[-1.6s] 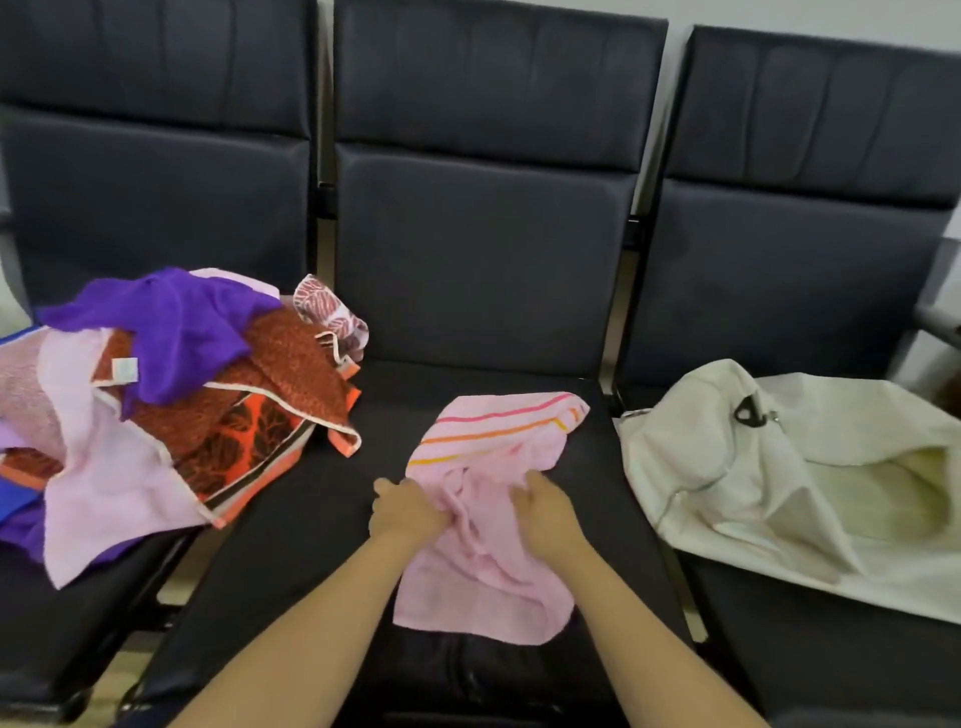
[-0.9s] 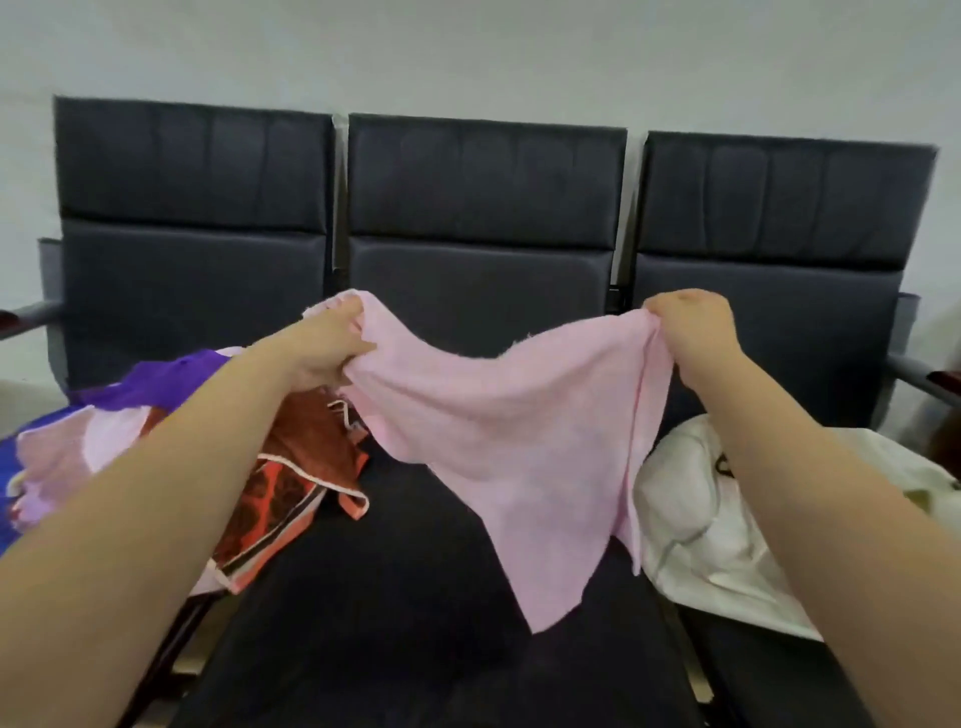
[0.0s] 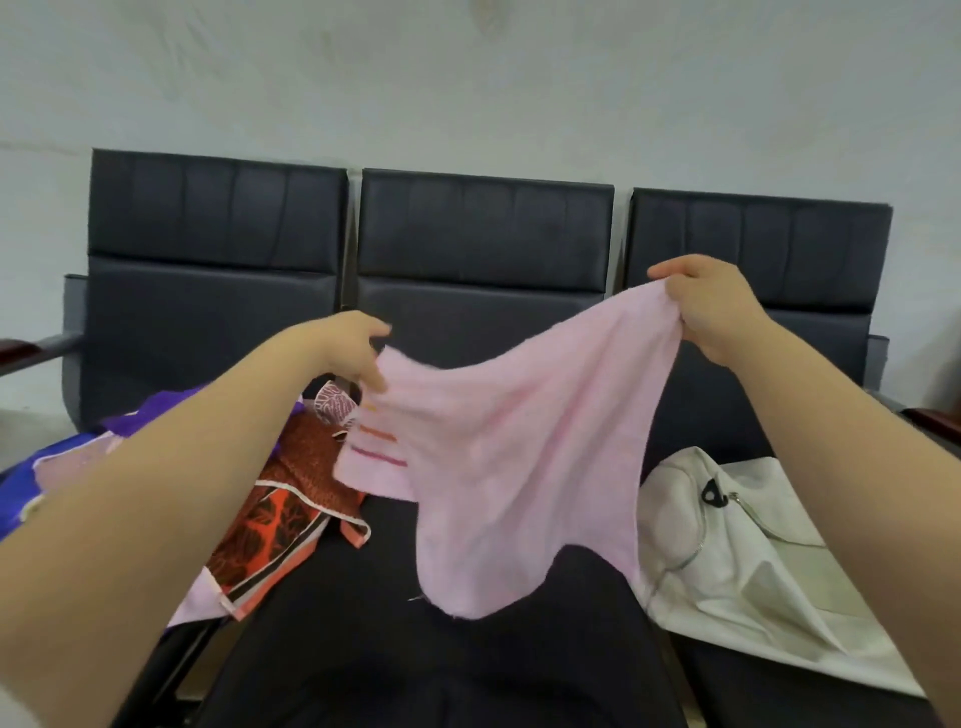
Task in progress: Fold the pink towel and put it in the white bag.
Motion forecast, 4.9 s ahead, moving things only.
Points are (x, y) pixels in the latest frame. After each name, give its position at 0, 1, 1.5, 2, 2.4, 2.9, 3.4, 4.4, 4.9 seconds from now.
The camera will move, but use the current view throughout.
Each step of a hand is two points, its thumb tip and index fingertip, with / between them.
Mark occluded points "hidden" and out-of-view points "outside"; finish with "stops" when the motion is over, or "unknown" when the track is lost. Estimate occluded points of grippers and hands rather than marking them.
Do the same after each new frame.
pink striped towel: (518, 450) (565, 472) (562, 483) (539, 416) (519, 448) (531, 426) (516, 439) (492, 473) (543, 457)
left hand: (377, 390)/(383, 338) (446, 358)/(433, 337) unknown
right hand: (674, 287)/(649, 277) (705, 274)/(673, 260) (705, 279)/(679, 268) (715, 281)/(700, 278) (684, 316)/(681, 288) (692, 298)/(687, 303) (688, 300)/(676, 306) (498, 311)/(500, 320) (588, 289)/(553, 275)

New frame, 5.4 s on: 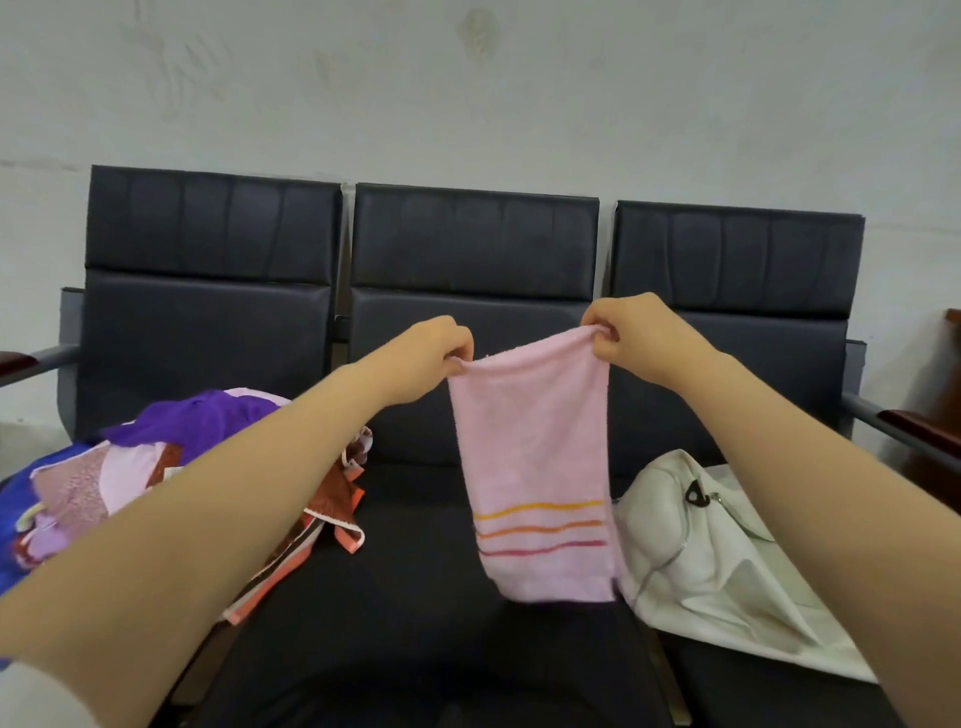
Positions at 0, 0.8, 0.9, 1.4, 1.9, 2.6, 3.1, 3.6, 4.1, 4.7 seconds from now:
pink striped towel: (538, 465) (511, 479) (505, 469) (495, 366) (499, 466) (465, 624) (470, 642) (468, 640) (469, 632) (468, 632)
left hand: (462, 362)/(466, 364) (443, 321)/(446, 322) (441, 312)/(442, 310) (426, 284)/(432, 278) (432, 300)/(434, 296) (386, 684)/(395, 681) (388, 647)/(394, 668) (406, 652)/(404, 635) (401, 670)/(414, 655) (415, 615)/(396, 591)
right hand: (598, 332)/(584, 329) (588, 325)/(581, 328) (581, 324)/(574, 321) (588, 296)/(575, 300) (576, 308)/(569, 307) (552, 705)/(546, 702) (555, 677)/(553, 681) (529, 662)/(536, 655) (535, 669)/(525, 671) (523, 623)/(536, 612)

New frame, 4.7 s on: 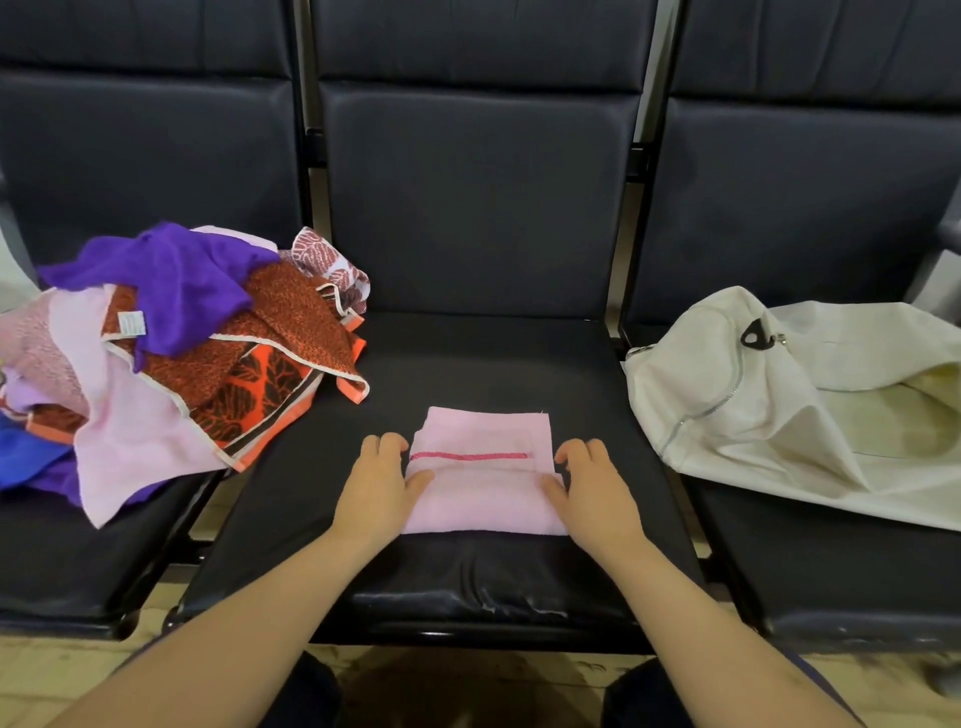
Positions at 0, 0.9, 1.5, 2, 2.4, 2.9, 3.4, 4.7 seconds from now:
pink striped towel: (483, 477) (484, 489) (484, 492) (582, 453) (851, 357) (908, 431) (802, 384) (802, 401)
white bag: (803, 405) (803, 405) (803, 405) (803, 405) (803, 405) (765, 423) (788, 427) (885, 401)
left hand: (427, 463)/(406, 440) (424, 448)/(413, 471) (459, 471)/(447, 475) (579, 405)/(576, 381) (792, 247)/(780, 247) (767, 367)/(746, 333) (769, 395)/(770, 311) (804, 376)/(788, 339)
right hand: (542, 470)/(556, 459) (532, 478)/(550, 454) (538, 489)/(527, 458) (555, 450)/(554, 400) (786, 330)/(763, 329) (871, 390)/(868, 401) (779, 363)/(770, 359) (765, 371)/(754, 371)

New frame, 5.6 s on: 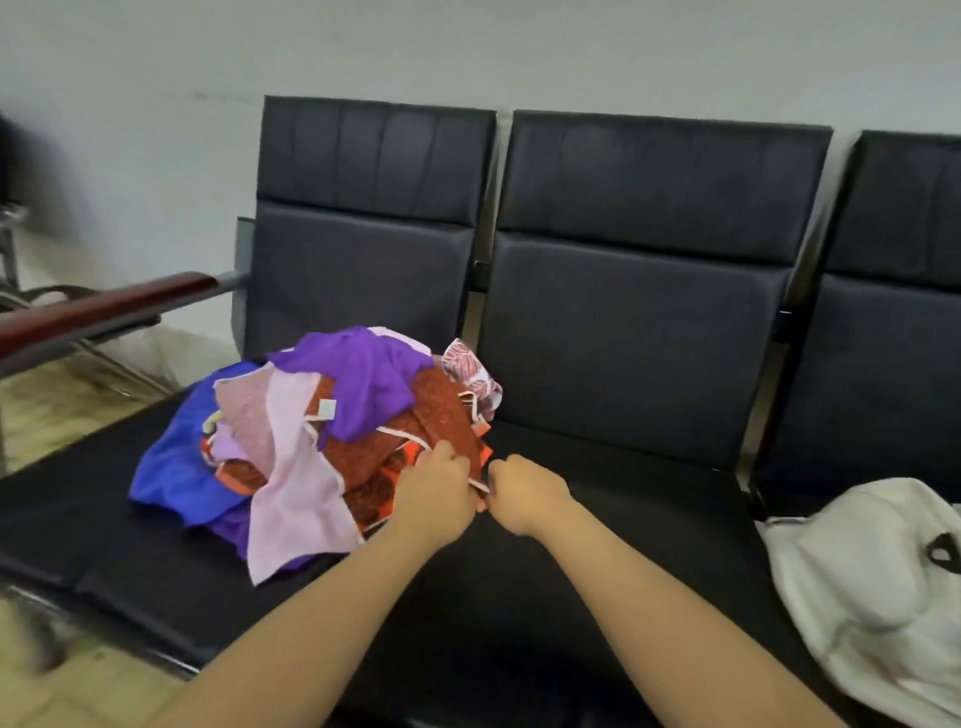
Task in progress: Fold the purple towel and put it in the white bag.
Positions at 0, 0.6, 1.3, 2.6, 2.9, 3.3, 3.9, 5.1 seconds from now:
purple towel: (357, 375) (358, 359) (701, 539) (666, 521) (664, 448) (696, 536) (691, 427) (618, 639)
left hand: (469, 484)/(462, 473) (362, 370)/(363, 379) (633, 388)/(634, 370) (697, 355)/(715, 353) (683, 385)/(735, 352) (660, 396)/(646, 392) (650, 326)/(661, 321) outside
right hand: (484, 488)/(493, 485) (358, 444)/(387, 403) (654, 314)/(656, 329) (718, 353)/(716, 357) (748, 349)/(761, 329) (788, 395)/(791, 374) (838, 369)/(834, 349) outside

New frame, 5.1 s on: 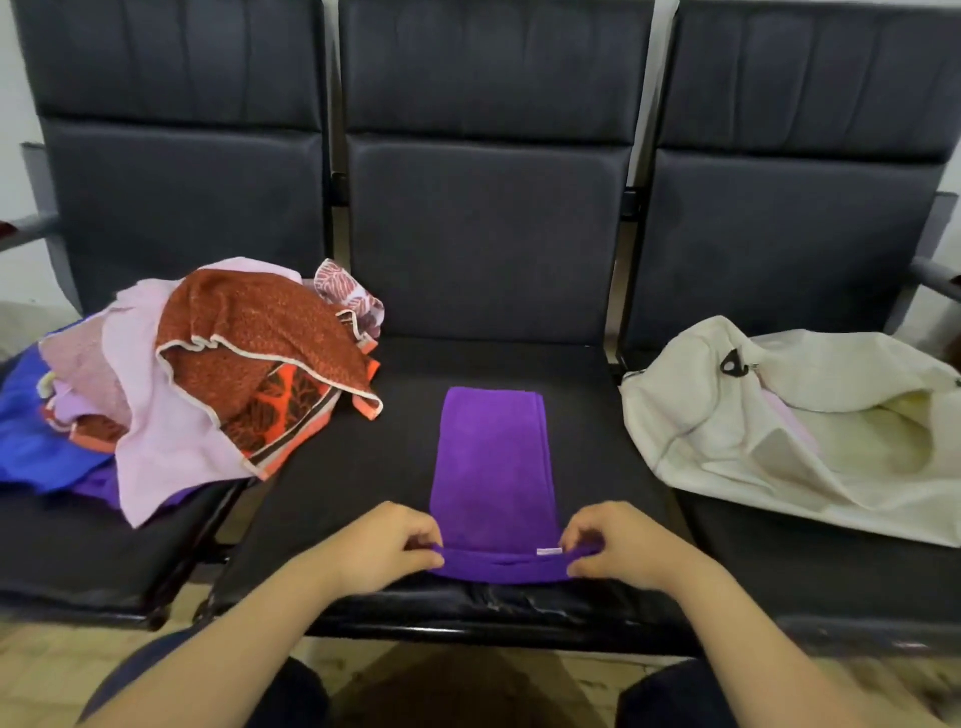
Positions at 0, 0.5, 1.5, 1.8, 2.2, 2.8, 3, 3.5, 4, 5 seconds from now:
purple towel: (495, 488) (493, 481) (494, 483) (498, 495) (495, 494) (491, 495) (490, 503) (488, 498) (483, 501) (596, 432)
left hand: (444, 561)/(442, 565) (434, 489)/(436, 500) (444, 501)/(448, 498) (455, 488)/(438, 475) (442, 515)/(449, 484) (446, 489)/(442, 489) (439, 481)/(429, 490) (464, 535)/(454, 507) (425, 476)/(421, 491) (576, 376)/(566, 352)
right hand: (566, 575)/(570, 564) (558, 508)/(558, 515) (550, 503)/(544, 506) (555, 509)/(556, 514) (544, 509)/(549, 498) (546, 503)/(543, 503) (539, 495)/(539, 496) (514, 541)/(520, 512) (533, 478)/(538, 470) (570, 416)/(573, 395)

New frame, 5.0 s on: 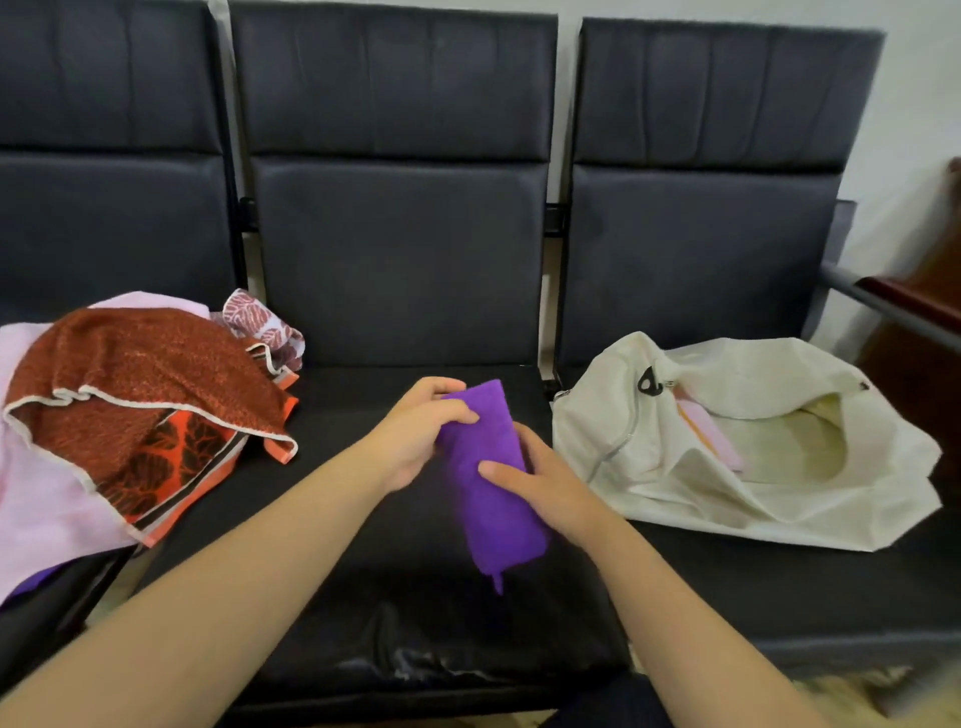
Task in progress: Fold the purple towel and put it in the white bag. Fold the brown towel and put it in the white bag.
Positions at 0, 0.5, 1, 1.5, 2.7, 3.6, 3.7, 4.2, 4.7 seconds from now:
purple towel: (491, 477) (774, 387) (770, 431) (753, 433) (742, 440) stops
brown towel with white trim: (150, 405) (150, 405) (150, 405) (150, 405) (150, 405) (166, 399) (163, 400) (191, 384) (434, 417)
white bag: (743, 438) (743, 438) (725, 449) (732, 433) (743, 434) (484, 433) stops
left hand: (479, 413)/(472, 386) (687, 330)/(684, 316) (683, 349)/(687, 330) (663, 322)/(670, 291) (679, 372)/(700, 359) (74, 411)/(63, 366) (29, 446)/(35, 430) (236, 403)/(242, 394) (344, 452)/(349, 431)
right hand: (469, 460)/(481, 431) (770, 364)/(760, 377) (758, 408)/(761, 416) (750, 419)/(755, 429) (701, 372)/(701, 376) (199, 459)/(208, 462) (180, 475)/(194, 479) (229, 365)/(212, 373) (407, 275)/(406, 233)

